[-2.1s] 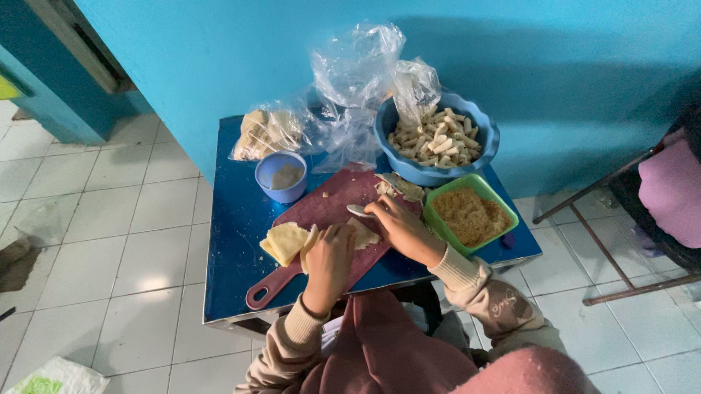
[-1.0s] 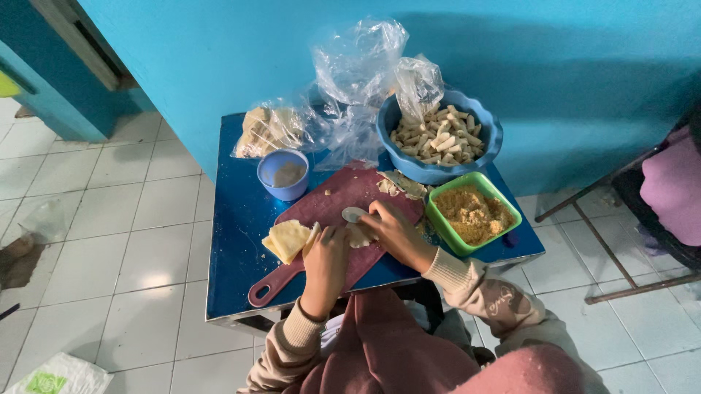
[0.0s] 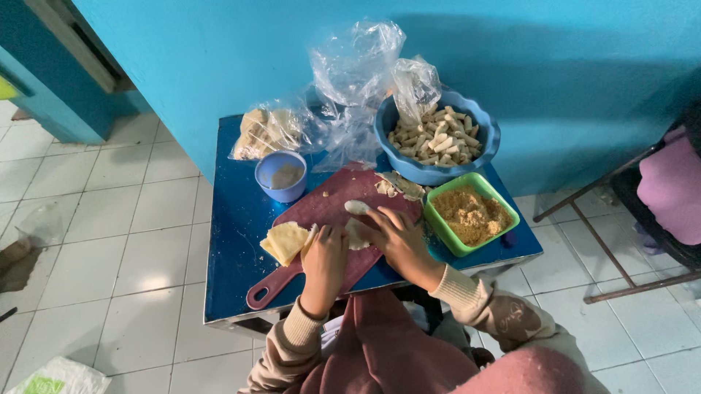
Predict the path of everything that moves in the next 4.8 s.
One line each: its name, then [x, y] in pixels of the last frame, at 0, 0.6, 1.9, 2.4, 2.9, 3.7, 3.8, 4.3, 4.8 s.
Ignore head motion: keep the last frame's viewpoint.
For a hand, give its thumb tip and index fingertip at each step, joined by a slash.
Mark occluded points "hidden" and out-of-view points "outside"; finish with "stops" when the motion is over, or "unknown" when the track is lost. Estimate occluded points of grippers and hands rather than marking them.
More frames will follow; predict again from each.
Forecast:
left hand: [345, 237]/[344, 236] [346, 240]/[344, 240] [347, 245]/[343, 237] [357, 248]/[346, 237] [355, 244]/[351, 232] [357, 243]/[354, 232] [356, 240]/[352, 233] [354, 249]/[354, 238] [353, 237]/[350, 236]
right hand: [381, 239]/[361, 229] [435, 204]/[438, 200] [373, 226]/[374, 227] [360, 243]/[354, 237] [378, 238]/[378, 231] [367, 247]/[365, 236] stops

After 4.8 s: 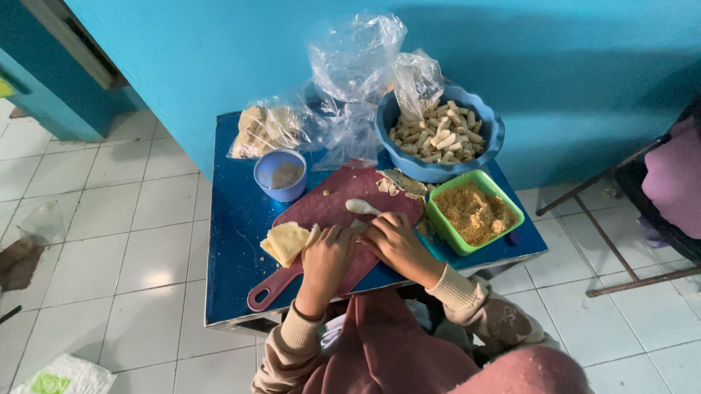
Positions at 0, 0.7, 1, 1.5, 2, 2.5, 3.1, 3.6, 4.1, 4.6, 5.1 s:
thin pastry wrapper: hidden hidden hidden hidden hidden hidden [334, 235] [346, 220] [348, 225] [391, 196] [363, 240]
left hand: [354, 235]/[352, 234] [353, 236]/[352, 231] [359, 246]/[355, 231] [348, 236]/[350, 221] [349, 250]/[353, 233] [337, 241]/[335, 221] [330, 228]/[328, 225] [338, 225]/[336, 213] [342, 229]/[338, 217] [316, 240]/[320, 228] [309, 245]/[309, 229]
right hand: [365, 245]/[362, 232] [370, 242]/[359, 226] [371, 247]/[363, 232] [371, 236]/[362, 221] [375, 244]/[366, 230] [366, 242]/[356, 226] [376, 237]/[388, 226] [358, 234]/[350, 221] [357, 230]/[355, 221] [402, 193]/[402, 192] [385, 211]/[373, 191]

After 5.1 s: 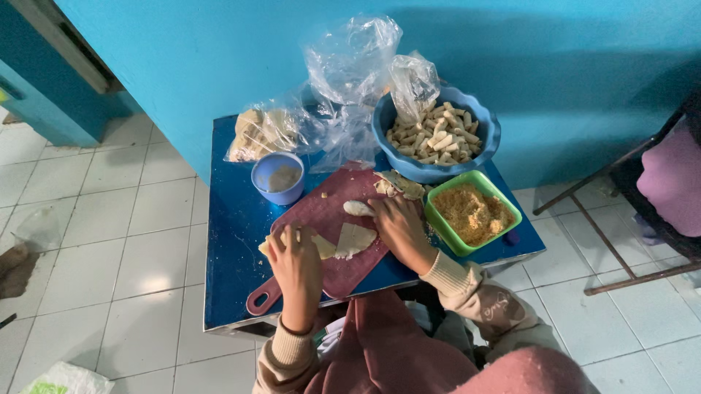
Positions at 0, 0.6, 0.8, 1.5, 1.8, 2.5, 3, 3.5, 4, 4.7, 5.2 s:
white plastic spoon: [363, 209] [361, 224] [362, 225] [362, 214] [358, 231] [368, 210] stops
left hand: [308, 248]/[307, 231] [359, 259]/[363, 243] [358, 260]/[365, 243] [354, 260]/[360, 249] [354, 261]/[360, 249] [357, 257]/[359, 249] [349, 260]/[354, 245] [345, 256]/[335, 245] [347, 251]/[338, 249] [356, 251]/[345, 243] [356, 250]/[356, 245]
right hand: [383, 213]/[370, 192] [381, 230]/[367, 224] [375, 235]/[367, 227] [373, 227]/[360, 214] [384, 242]/[365, 231] [390, 227]/[393, 223] [448, 211]/[451, 212] [440, 200]/[446, 206] [355, 249]/[355, 244] [362, 241]/[363, 235] [372, 243]/[375, 233]

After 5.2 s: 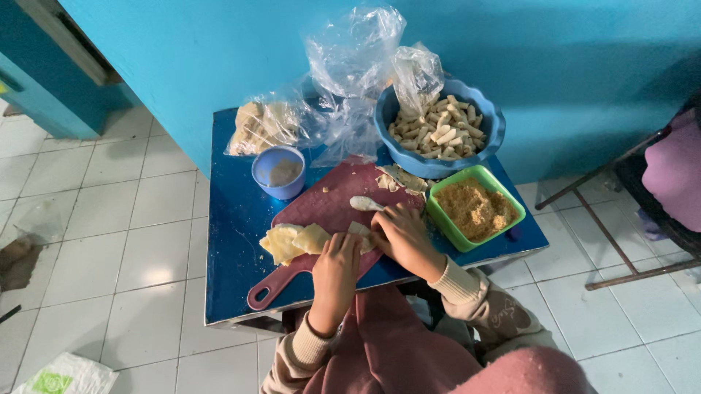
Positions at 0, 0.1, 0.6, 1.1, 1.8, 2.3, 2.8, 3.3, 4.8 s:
thin pastry wrapper: [360, 236] [361, 236] [357, 233] [357, 233] [357, 232] [358, 232] [356, 232] [347, 226] hidden
thin pastry wrapper: hidden hidden hidden hidden hidden hidden hidden [322, 238] [363, 249]
left hand: [358, 245]/[358, 240] [359, 245]/[358, 240] [359, 247]/[351, 242] [355, 241]/[348, 242] [352, 235]/[349, 233] [355, 242]/[354, 225] [349, 244]/[349, 224] [315, 237]/[308, 223] [324, 228]/[329, 213]
right hand: [373, 238]/[376, 227] [370, 235]/[374, 226] [369, 251]/[362, 239] [364, 252]/[361, 239] [364, 235]/[361, 223] [367, 242]/[359, 230] [366, 236]/[358, 227] [356, 231]/[349, 220] [370, 237]/[364, 230]

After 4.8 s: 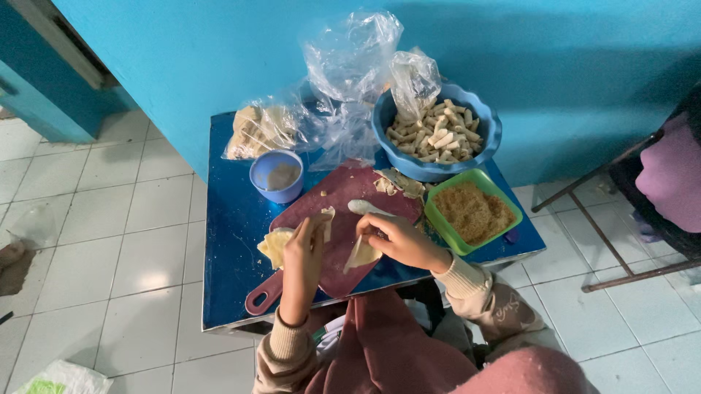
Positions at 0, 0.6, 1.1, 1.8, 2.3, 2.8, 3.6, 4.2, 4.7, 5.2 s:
white plastic spoon: [368, 209] [371, 202] [358, 223] [362, 227] [372, 207] [370, 212] stops
left hand: [322, 232]/[327, 217] [352, 248]/[345, 232] [349, 245]/[341, 237] [348, 248]/[333, 239] [348, 246]/[336, 240] [348, 249]/[339, 244] [347, 246]/[342, 242] [353, 253]/[341, 240] [357, 254]/[344, 237] [360, 251]/[342, 236]
right hand: [368, 240]/[362, 234] [387, 211]/[376, 187] [378, 230]/[364, 221] [376, 240]/[361, 230] [383, 222]/[374, 212] [386, 233]/[389, 230] [440, 211]/[440, 204] [376, 229]/[378, 227] [363, 252]/[359, 241] [381, 244]/[380, 236]

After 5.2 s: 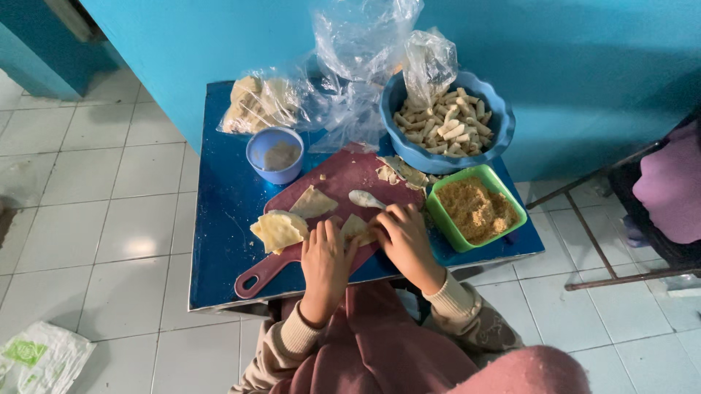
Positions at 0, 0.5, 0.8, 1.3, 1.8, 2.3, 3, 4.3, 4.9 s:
thin pastry wrapper: [357, 231] [356, 233] [353, 230] [355, 231] [355, 231] [354, 229] [353, 228] [352, 230] [345, 221]
left hand: [355, 237]/[337, 221] [343, 238]/[342, 234] [352, 242]/[347, 238] [352, 242]/[344, 233] [345, 255]/[351, 240] [351, 236]/[345, 232] [352, 239]/[348, 227] [345, 237]/[345, 214] [320, 219]/[320, 209]
right hand: [376, 232]/[376, 224] [368, 238]/[375, 228] [364, 237]/[366, 225] [366, 248]/[359, 237] [366, 254]/[361, 243] [364, 239]/[365, 231] [367, 242]/[359, 227] [365, 239]/[358, 223] [355, 231]/[347, 216]

